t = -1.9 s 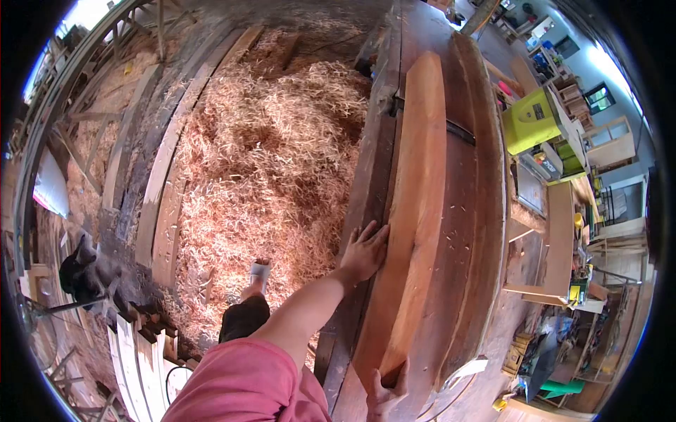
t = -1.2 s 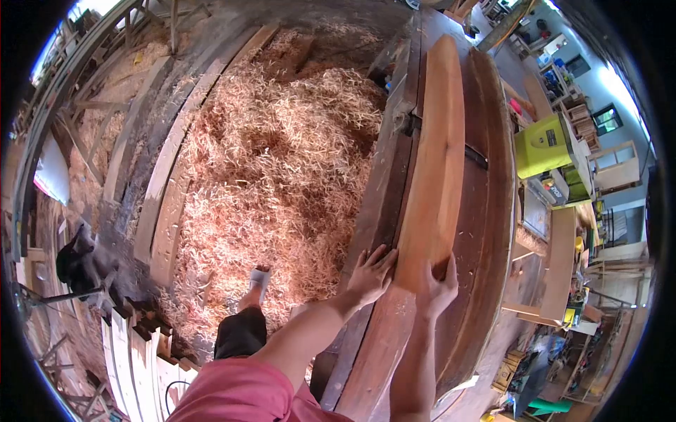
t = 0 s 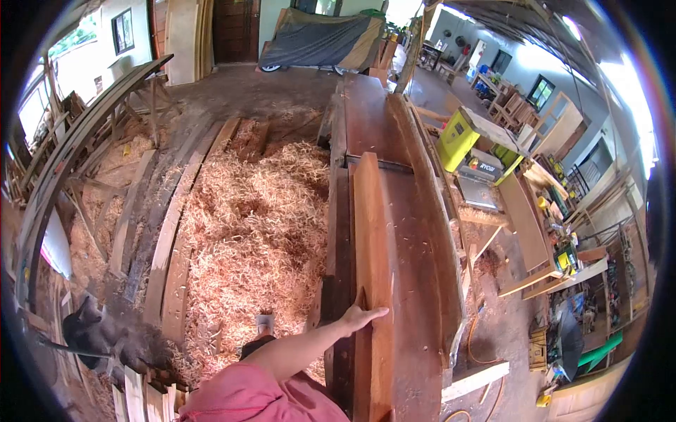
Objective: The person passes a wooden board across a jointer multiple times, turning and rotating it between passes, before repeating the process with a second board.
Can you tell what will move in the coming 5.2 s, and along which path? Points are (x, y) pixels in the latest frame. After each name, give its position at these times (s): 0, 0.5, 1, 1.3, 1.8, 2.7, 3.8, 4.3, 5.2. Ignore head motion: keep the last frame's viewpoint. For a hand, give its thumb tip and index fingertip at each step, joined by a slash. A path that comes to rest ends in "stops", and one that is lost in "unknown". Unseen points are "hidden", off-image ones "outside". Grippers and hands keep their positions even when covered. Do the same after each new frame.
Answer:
short wooden board: (374, 280) (371, 254) (373, 240) (373, 233) (371, 213) (369, 186) (364, 158) (362, 145) (360, 131)
left hand: (387, 311)/(362, 288) (385, 268)/(366, 251) (385, 257)/(365, 243) (385, 251)/(364, 237) (386, 233)/(363, 225) (368, 210)/(358, 213) (353, 241)/(354, 226) (357, 242)/(354, 223) (359, 244)/(358, 231)
right hand: (367, 415)/(389, 402) (370, 385)/(392, 371) (370, 372)/(394, 360) (370, 368)/(394, 357) (372, 346)/(395, 336) (371, 291)/(392, 281) (367, 202)/(384, 195) (364, 176)/(380, 173) (360, 150)/(376, 148)

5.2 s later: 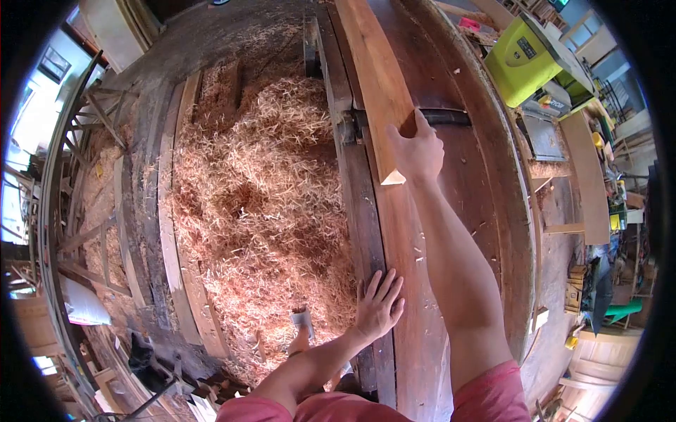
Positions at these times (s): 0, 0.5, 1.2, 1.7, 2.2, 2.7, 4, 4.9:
short wooden board: (378, 79) (370, 51) (360, 6) (387, 120) (417, 259) (442, 361) (389, 172) (369, 89)
left hand: (403, 301)/(401, 278) (403, 301)/(402, 279) (406, 302)/(402, 277) (362, 293)/(366, 269) (421, 363)/(405, 338) (443, 409)/(425, 383) (391, 352)/(373, 329) (393, 287)/(354, 263)
right hand: (388, 128)/(418, 112) (380, 94)/(409, 83) (359, 65)/(390, 45) (449, 268)/(438, 265) (395, 410)/(421, 377) outside (408, 300)/(439, 274) (395, 179)/(418, 171)

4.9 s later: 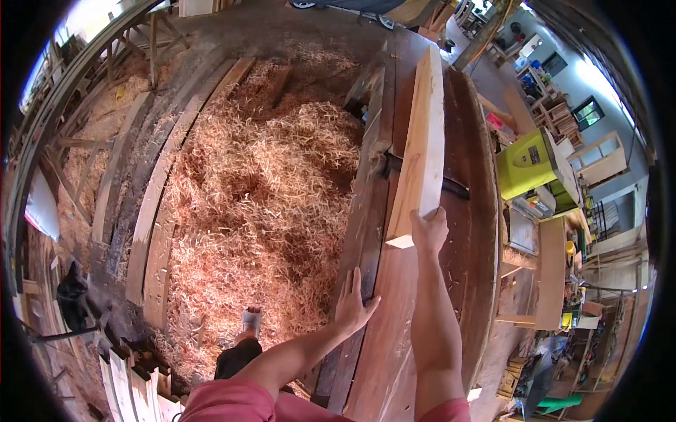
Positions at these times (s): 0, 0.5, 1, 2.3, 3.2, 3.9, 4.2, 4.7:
short wooden board: (421, 142) (420, 103) (419, 111) outside hidden outside outside hidden
left hand: (379, 298)/(353, 268) (381, 297)/(353, 269) (377, 293)/(355, 269) outside unknown
right hand: (415, 210)/(430, 212) (422, 151)/(438, 154) (423, 169)/(441, 167) outside unknown

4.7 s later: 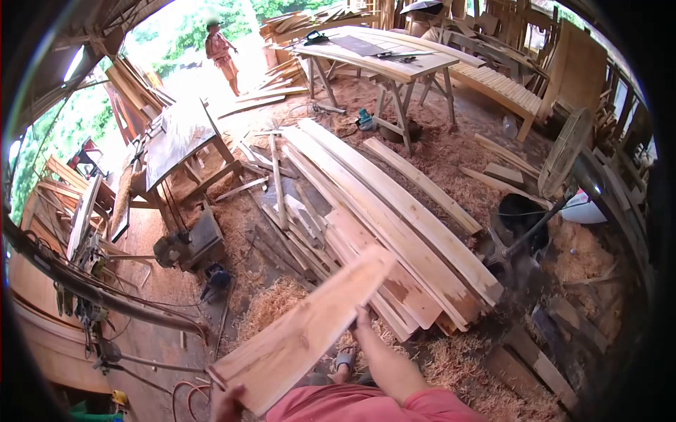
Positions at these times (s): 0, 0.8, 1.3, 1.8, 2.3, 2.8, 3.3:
short wooden board: (306, 329) (389, 266) stops
left hand: (241, 388)/(230, 369) (460, 351)/(455, 344) (389, 353)/(380, 349) (429, 344)/(425, 336) (495, 357)/(489, 354) (482, 372)/(480, 368) (438, 368)/(438, 360)
right hand: (356, 302)/(350, 301) (502, 398)/(499, 402) (451, 418)/(450, 418) outside outside outside outside

